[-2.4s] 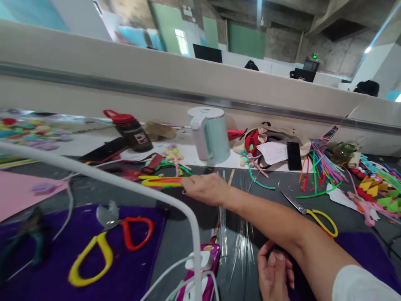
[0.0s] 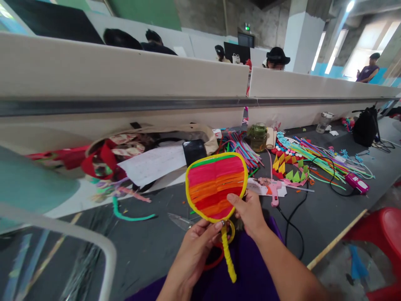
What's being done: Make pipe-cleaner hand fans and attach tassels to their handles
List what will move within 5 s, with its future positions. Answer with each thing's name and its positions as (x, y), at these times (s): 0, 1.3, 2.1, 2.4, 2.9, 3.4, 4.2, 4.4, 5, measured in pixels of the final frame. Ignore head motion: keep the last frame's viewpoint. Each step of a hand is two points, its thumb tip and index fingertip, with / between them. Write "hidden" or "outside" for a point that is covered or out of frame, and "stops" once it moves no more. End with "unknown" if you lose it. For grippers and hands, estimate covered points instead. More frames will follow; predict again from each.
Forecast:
striped pipe-cleaner fan with yellow rim and handle: (217, 189) (90, 207) (93, 206) (95, 207) (137, 174) (126, 181) (133, 186) (145, 183) (155, 180)
pale green tassel: hidden hidden hidden (210, 250) (216, 250) (211, 238) (206, 230) hidden hidden
left hand: (226, 222)/(224, 215) (165, 220)/(161, 211) (168, 221)/(162, 212) (169, 220)/(166, 212) (200, 228)/(174, 197) (197, 226)/(167, 197) (197, 228)/(172, 198) (199, 230)/(178, 197) (204, 232)/(187, 196)
right hand: (228, 195)/(228, 197) (195, 238)/(203, 235) (200, 236)/(203, 234) (194, 240)/(201, 233) (197, 235)/(204, 227) (205, 226)/(207, 224) (205, 228)/(208, 227) (210, 224)/(210, 225) (213, 222)/(208, 225)

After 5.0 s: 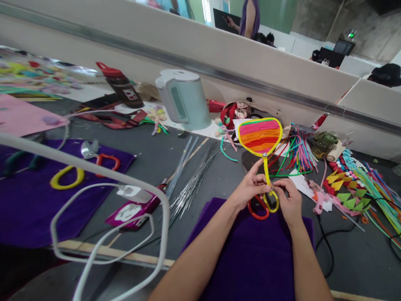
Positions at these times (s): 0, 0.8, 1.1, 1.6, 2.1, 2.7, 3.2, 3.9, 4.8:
striped pipe-cleaner fan with yellow rim and handle: (260, 139) (261, 138) (263, 138) (266, 138) (273, 144) (291, 158) (289, 165) stops
pale green tassel: hidden (281, 184) (282, 184) hidden hidden hidden hidden hidden (288, 208)
left hand: (273, 189)/(265, 159) (273, 189)/(264, 160) (273, 189)/(264, 160) (273, 191)/(267, 161) (277, 199)/(272, 167) (287, 198)/(283, 185) (286, 205)/(280, 196) (287, 198)/(281, 190) (287, 199)/(284, 194)
right hand: (277, 187)/(273, 187) (288, 185)/(285, 179) (291, 183)/(287, 181) (272, 195)/(272, 181) (277, 186)/(273, 180) (283, 183)/(283, 181) (285, 192)/(286, 195) (285, 205)/(281, 208) (291, 205)/(291, 208)

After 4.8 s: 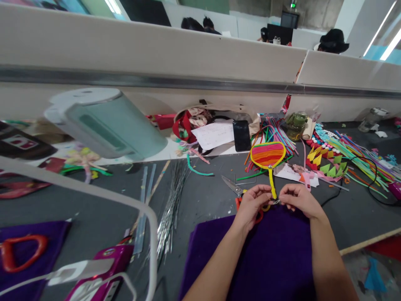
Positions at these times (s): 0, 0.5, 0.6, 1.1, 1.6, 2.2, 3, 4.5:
pale green tassel: (277, 201) (288, 206) (289, 206) (277, 197) hidden hidden hidden hidden
left hand: (274, 194)/(271, 189) (276, 199)/(271, 186) (274, 197)/(270, 186) (271, 192)/(268, 187) (270, 192)/(266, 183) (269, 190)/(268, 185) (272, 193)/(273, 193) (271, 191)/(271, 191)
right hand: (279, 198)/(280, 200) (276, 190)/(278, 195) (277, 188)/(278, 193) (279, 188)/(278, 187) (274, 192)/(270, 192) (272, 193)/(270, 195) (274, 191)/(270, 192) (273, 189)/(271, 190)

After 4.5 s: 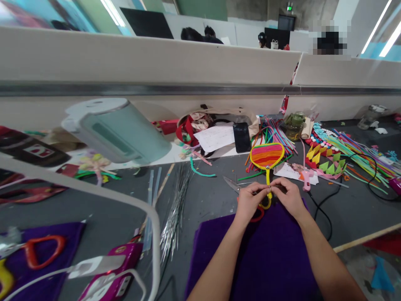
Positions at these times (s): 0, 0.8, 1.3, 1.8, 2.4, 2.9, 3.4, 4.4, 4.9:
right hand: (272, 187)/(270, 188) (275, 188)/(273, 175) (270, 189)/(269, 192) (272, 190)/(271, 194) (273, 189)/(271, 192) (274, 190)/(272, 194) (272, 189)/(272, 192) (280, 186)/(282, 192) (275, 195)/(272, 187)

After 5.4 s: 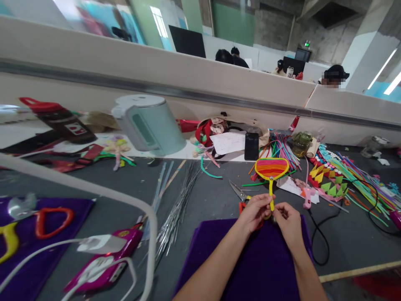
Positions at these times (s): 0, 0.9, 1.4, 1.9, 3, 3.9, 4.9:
striped pipe-cleaner fan with yellow rim and handle: (271, 171) (272, 173) (287, 152) (298, 151) (295, 149) (278, 152) (242, 144)
pale green tassel: hidden (275, 219) (268, 222) hidden (275, 227) (278, 225) hidden
left hand: (274, 199)/(275, 199) (277, 202)/(277, 205) (276, 199)/(278, 203) (284, 208)/(280, 206) (282, 208)/(281, 211) (268, 192)/(269, 182) (250, 167)/(242, 161)
right hand: (273, 209)/(271, 212) (280, 181)/(274, 183) (281, 175)/(284, 169) (289, 176)/(293, 170) (288, 179)/(292, 173) (277, 184)/(277, 177) (258, 191)/(254, 186)

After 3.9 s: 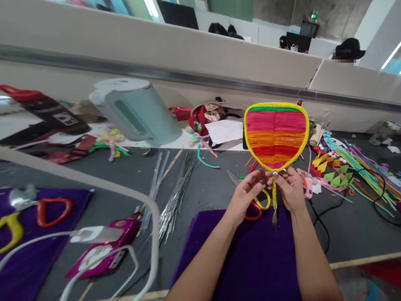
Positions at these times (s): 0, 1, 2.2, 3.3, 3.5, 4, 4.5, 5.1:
striped pipe-cleaner fan with yellow rim and handle: (276, 140) (233, 131) (277, 151) (253, 139) (235, 133) (207, 130) (202, 130) (214, 131)
pale green tassel: (274, 219) hidden (259, 235) (262, 215) (261, 205) (257, 201) hidden hidden
left hand: (264, 185)/(266, 173) (243, 157)/(235, 151) (274, 177)/(268, 167) (259, 165)/(252, 158) (247, 161)/(239, 155) (231, 156)/(222, 153) (227, 155)/(218, 152) (232, 158)/(226, 153)
right hand: (274, 176)/(275, 168) (253, 183)/(249, 177) (277, 172)/(279, 175) (274, 172)/(270, 172) (257, 187)/(255, 185) (259, 187)/(255, 179) (262, 181)/(260, 182) (259, 184)/(259, 189)

